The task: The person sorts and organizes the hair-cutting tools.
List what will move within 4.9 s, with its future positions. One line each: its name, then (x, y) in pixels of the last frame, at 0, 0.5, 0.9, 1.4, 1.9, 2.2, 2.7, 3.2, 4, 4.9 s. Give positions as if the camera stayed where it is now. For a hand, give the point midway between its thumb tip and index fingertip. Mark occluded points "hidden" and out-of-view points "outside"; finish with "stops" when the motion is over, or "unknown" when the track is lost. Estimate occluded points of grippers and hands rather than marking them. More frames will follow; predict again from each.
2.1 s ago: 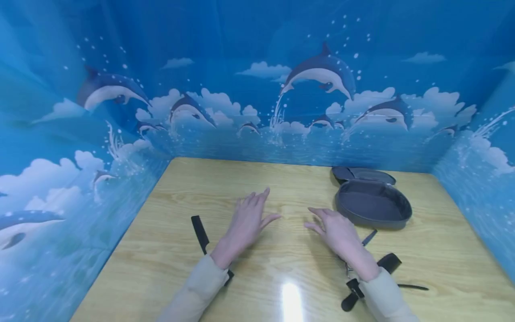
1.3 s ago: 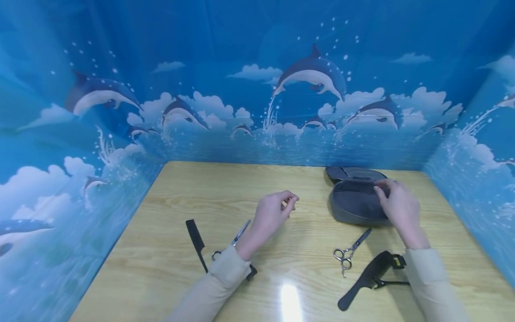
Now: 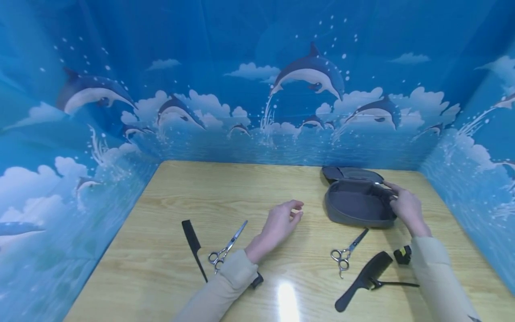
gray zippered tool case: (360, 198) (345, 200) (335, 201) (321, 199) (312, 196) (305, 195) (297, 197) (292, 201) (288, 208) (286, 220)
silver hair scissors: (348, 250) (348, 250) (344, 256) (339, 257) stops
left hand: (302, 209) (303, 210) (303, 209) (294, 205) (285, 201) (278, 199) (270, 200) (265, 206) (262, 215) (259, 227)
right hand: (391, 191) (374, 191) (363, 191) (347, 187) (336, 184) (329, 184) (323, 188) (321, 195) (318, 205) (317, 216)

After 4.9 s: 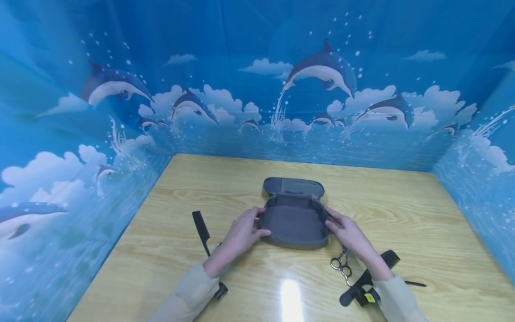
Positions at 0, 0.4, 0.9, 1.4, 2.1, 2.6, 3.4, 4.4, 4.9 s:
gray zippered tool case: (295, 215) (294, 218) (293, 223) (293, 228) (291, 236) stops
silver hair scissors: (344, 254) (344, 254) (344, 254) (344, 254) (344, 254) (344, 254) (344, 251) (352, 247) (358, 230)
left hand: (267, 221) (266, 225) (265, 230) (263, 238) (262, 248) (261, 246) (261, 237) (257, 235) (260, 226)
right hand: (325, 213) (325, 217) (325, 223) (325, 228) (324, 238) (337, 230) (348, 242) (369, 243) (374, 230)

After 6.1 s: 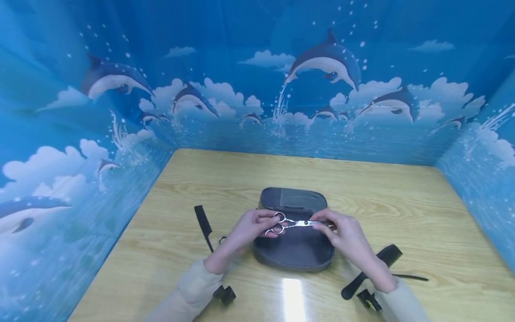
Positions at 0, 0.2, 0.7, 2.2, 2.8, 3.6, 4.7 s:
silver hair scissors: (296, 224) (293, 224) (264, 198) (254, 196) (252, 197) (260, 199) (267, 197)
left hand: (280, 219) (278, 218) (245, 193) (235, 189) (236, 192) (250, 195) (258, 194)
right hand: (312, 225) (309, 226) (307, 205) (283, 200) stops

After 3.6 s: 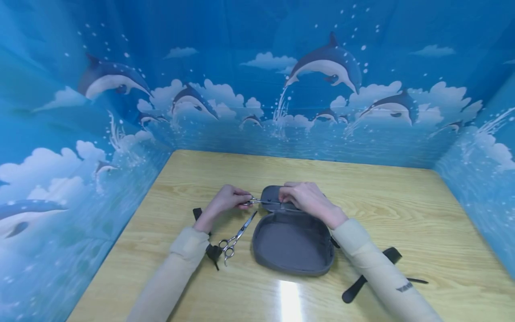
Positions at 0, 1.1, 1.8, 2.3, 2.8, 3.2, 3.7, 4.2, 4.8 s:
silver hair scissors: (261, 201) (268, 200) (272, 201) (276, 202) (276, 201) (280, 204) (284, 203) stops
left hand: (250, 197) (258, 196) (266, 201) (275, 203) (279, 202) (274, 195) (268, 197) (245, 201) (232, 246)
right hand: (282, 201) (281, 201) (280, 200) (279, 201) (279, 200) (282, 201) (287, 204) (295, 205) (319, 207)

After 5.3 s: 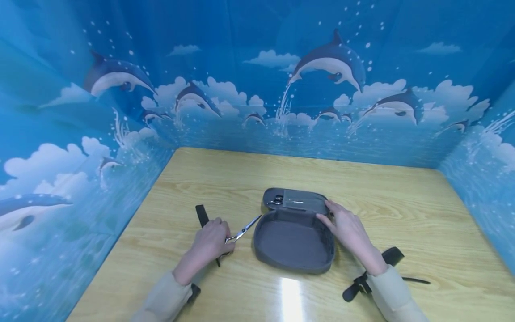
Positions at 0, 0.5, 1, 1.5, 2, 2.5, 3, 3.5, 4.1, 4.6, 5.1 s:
silver hair scissors: (239, 235) (236, 233) (232, 229) (259, 212) (283, 223) (290, 210) (292, 207) (285, 199) (257, 182) (255, 186) (255, 188)
left hand: (230, 244) (230, 243) (226, 240) (252, 222) (273, 229) (277, 208) (277, 201) (268, 193) (241, 178) stops
right hand: (323, 207) (323, 207) (323, 207) (311, 197) (308, 208) (315, 204) (320, 201) (311, 194) (304, 186) (284, 190) (284, 192)

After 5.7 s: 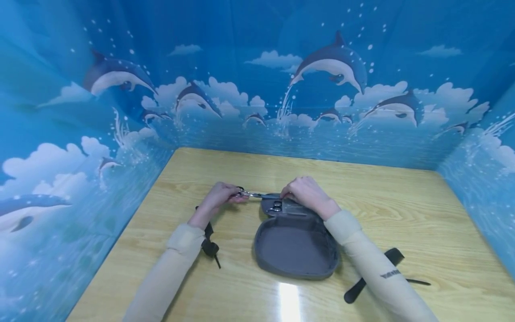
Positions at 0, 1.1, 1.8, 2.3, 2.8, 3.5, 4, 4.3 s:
silver hair scissors: (257, 195) (269, 196) (271, 195) (272, 196) (276, 197) stops
left hand: (240, 190) (259, 192) (261, 195) (264, 197) (270, 197) stops

